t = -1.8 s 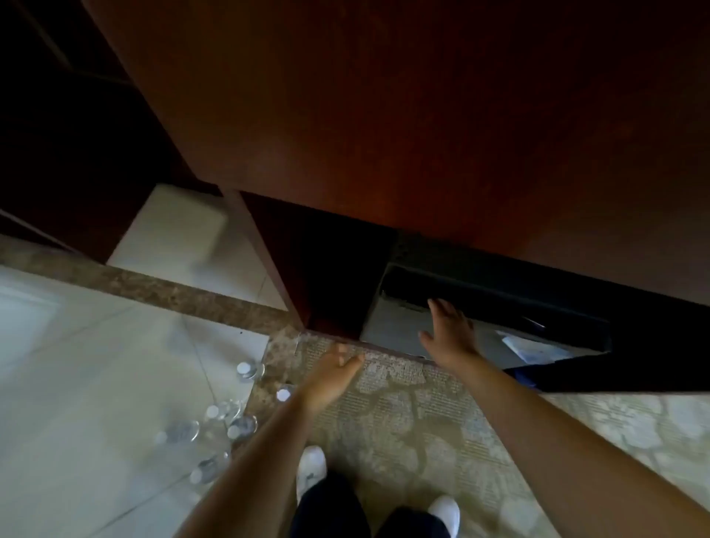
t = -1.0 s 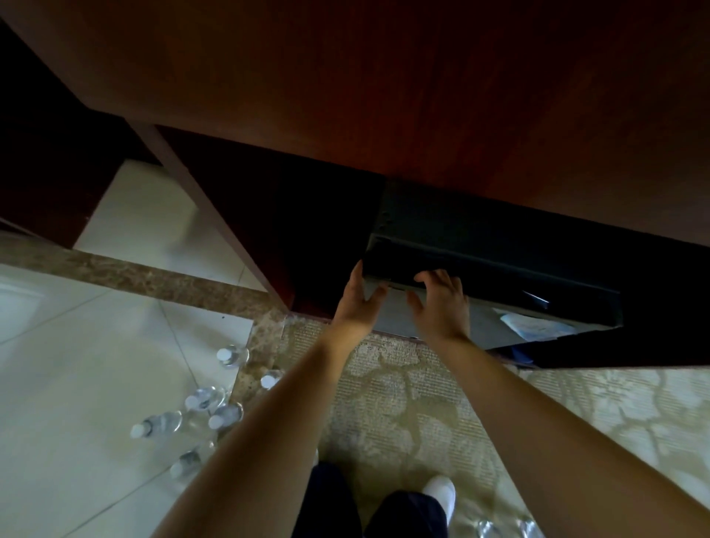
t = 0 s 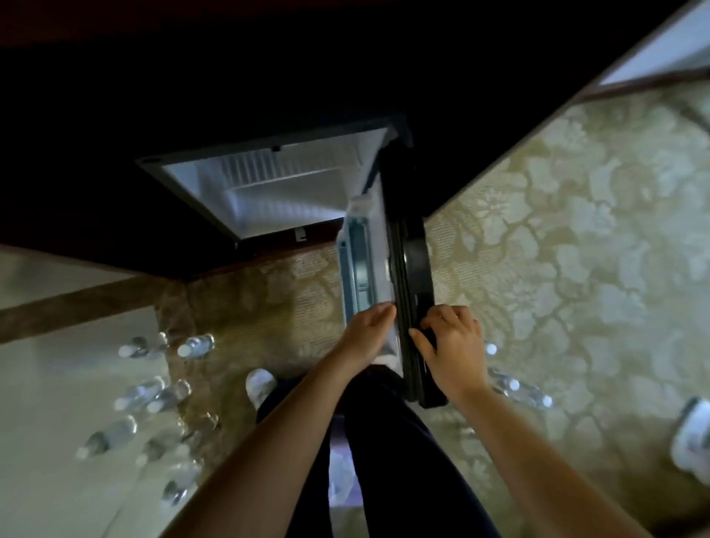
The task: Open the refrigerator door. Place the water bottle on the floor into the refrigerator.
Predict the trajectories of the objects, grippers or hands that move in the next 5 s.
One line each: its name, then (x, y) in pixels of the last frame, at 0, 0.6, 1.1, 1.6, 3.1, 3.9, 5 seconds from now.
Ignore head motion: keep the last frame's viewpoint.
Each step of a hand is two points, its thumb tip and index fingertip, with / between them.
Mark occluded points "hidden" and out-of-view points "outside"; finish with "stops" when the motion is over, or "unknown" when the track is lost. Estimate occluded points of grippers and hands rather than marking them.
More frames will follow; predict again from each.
mini refrigerator door: (390, 275) (481, 248) (500, 219) stops
clear water bottle with white cap: (196, 347) (196, 347) (196, 347) (196, 347) (196, 347) (229, 318) (267, 201)
left hand: (395, 306)/(396, 302) (515, 267)/(506, 265) (510, 247)/(509, 249) (378, 281)/(382, 291) (208, 361)/(186, 364) (242, 323)/(220, 315) (270, 204)/(268, 200)
right hand: (414, 328)/(424, 334) (530, 287)/(544, 266) (546, 244)/(562, 213) (420, 270)/(420, 256) (192, 350)/(174, 339) (212, 308)/(217, 302) (257, 185)/(252, 181)

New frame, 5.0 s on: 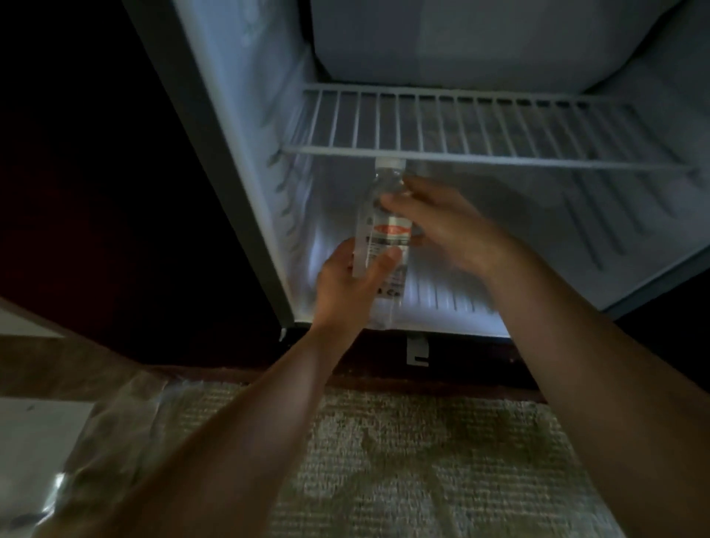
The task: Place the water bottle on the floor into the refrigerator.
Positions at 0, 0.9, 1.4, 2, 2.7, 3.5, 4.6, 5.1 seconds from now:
clear water bottle with white cap: (385, 244) (427, 246) (393, 215) (369, 191) (341, 177) (331, 172) stops
left hand: (394, 249)/(388, 245) (435, 250)/(421, 234) (384, 237)/(376, 212) (353, 219)/(357, 214) (341, 209)/(329, 192) (350, 239)/(352, 243) outside outside
right hand: (381, 194)/(373, 187) (418, 189)/(441, 187) (377, 193)/(405, 167) (381, 195)/(376, 202) (364, 187)/(356, 182) (379, 212)/(371, 229) outside outside

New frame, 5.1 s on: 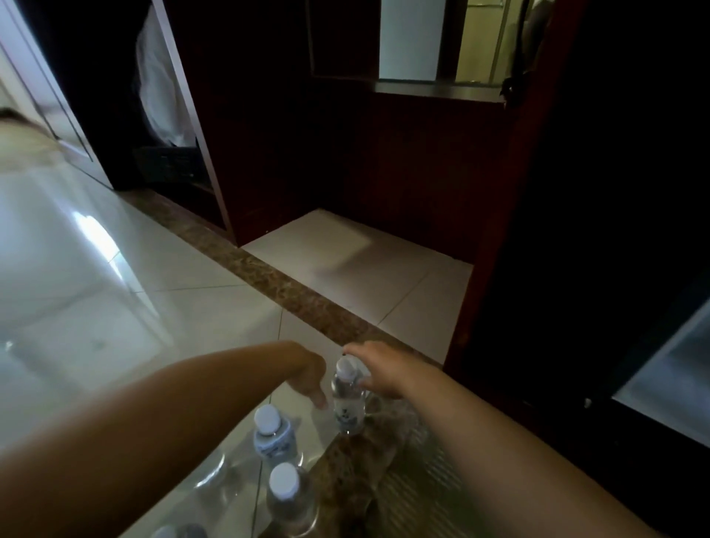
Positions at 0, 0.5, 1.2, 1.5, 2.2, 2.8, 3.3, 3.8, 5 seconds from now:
clear water bottle with white cap: (348, 396) (355, 396) (567, 403) outside outside outside outside outside outside
left hand: (333, 395)/(317, 369) (344, 411)/(345, 373) (599, 447)/(544, 357) outside outside outside outside/(691, 353) outside/(680, 348) (709, 372)/(688, 388)
right hand: (357, 379)/(341, 341) (356, 378)/(353, 360) (548, 335)/(573, 329) outside outside outside outside outside outside

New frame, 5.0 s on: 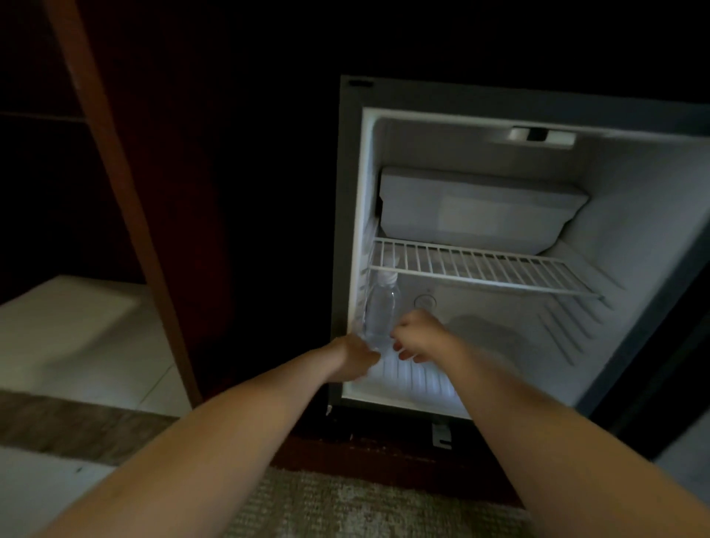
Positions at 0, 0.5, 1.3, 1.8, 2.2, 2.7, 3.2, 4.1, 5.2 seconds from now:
clear water bottle with white cap: hidden hidden outside outside (15, 530) (187, 451) (367, 411) (456, 334) (423, 288)
left hand: (374, 354)/(368, 372) (210, 402)/(189, 403) outside outside (43, 473)/outside (225, 394)/(207, 382) (393, 366)/(359, 348) (450, 308)/(443, 301) (411, 314)/(411, 313)
right hand: (395, 331)/(392, 339) (274, 374)/(278, 384) (29, 534)/(48, 520) outside (126, 513)/(136, 484) (242, 457)/(252, 384) (358, 414)/(369, 354) (432, 349)/(450, 316) (414, 311)/(422, 305)

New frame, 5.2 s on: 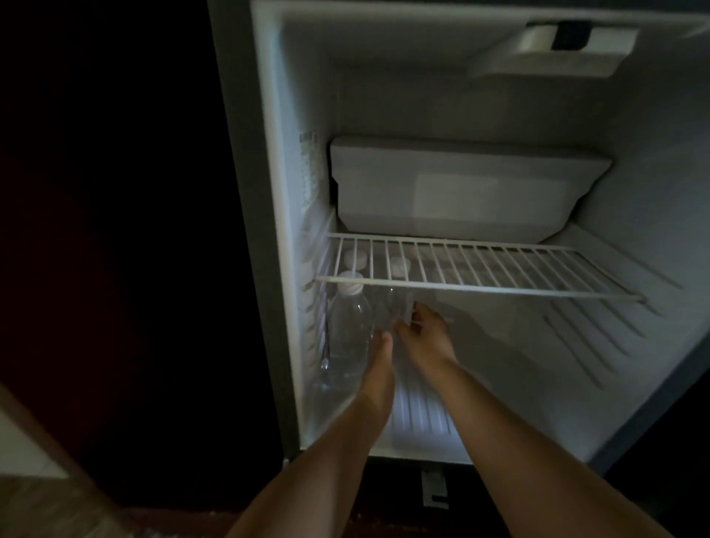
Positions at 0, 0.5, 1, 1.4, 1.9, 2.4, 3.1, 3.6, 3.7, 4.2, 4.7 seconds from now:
left hand: (386, 331)/(387, 326) (386, 338)/(385, 341) (385, 395)/(382, 415) (300, 348)/(295, 353) outside unknown
right hand: (391, 323)/(401, 313) (410, 324)/(409, 306) (419, 370)/(418, 382) (374, 346)/(376, 354) (10, 456)/(90, 437) unknown

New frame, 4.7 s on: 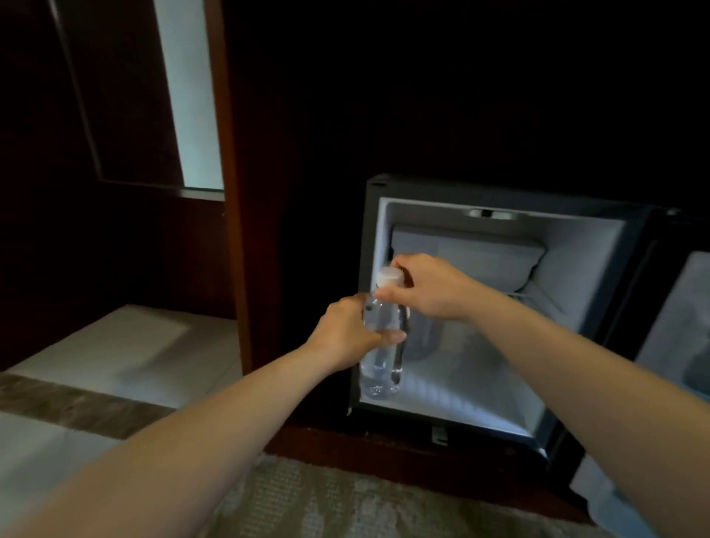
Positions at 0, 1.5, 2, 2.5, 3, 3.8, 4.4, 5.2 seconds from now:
clear water bottle with white cap: (384, 333) (423, 345) (420, 336) (420, 328) (418, 326) (418, 326) hidden hidden
left hand: (405, 332)/(378, 296) (413, 366)/(413, 360) (414, 365)/(408, 351) (415, 367)/(414, 347) (412, 368)/(400, 376) (240, 372)/(234, 376) outside outside
right hand: (371, 291)/(395, 289) (424, 360)/(428, 341) (417, 347)/(427, 335) (424, 343)/(423, 341) (426, 349)/(424, 359) (249, 360)/(261, 367) outside outside

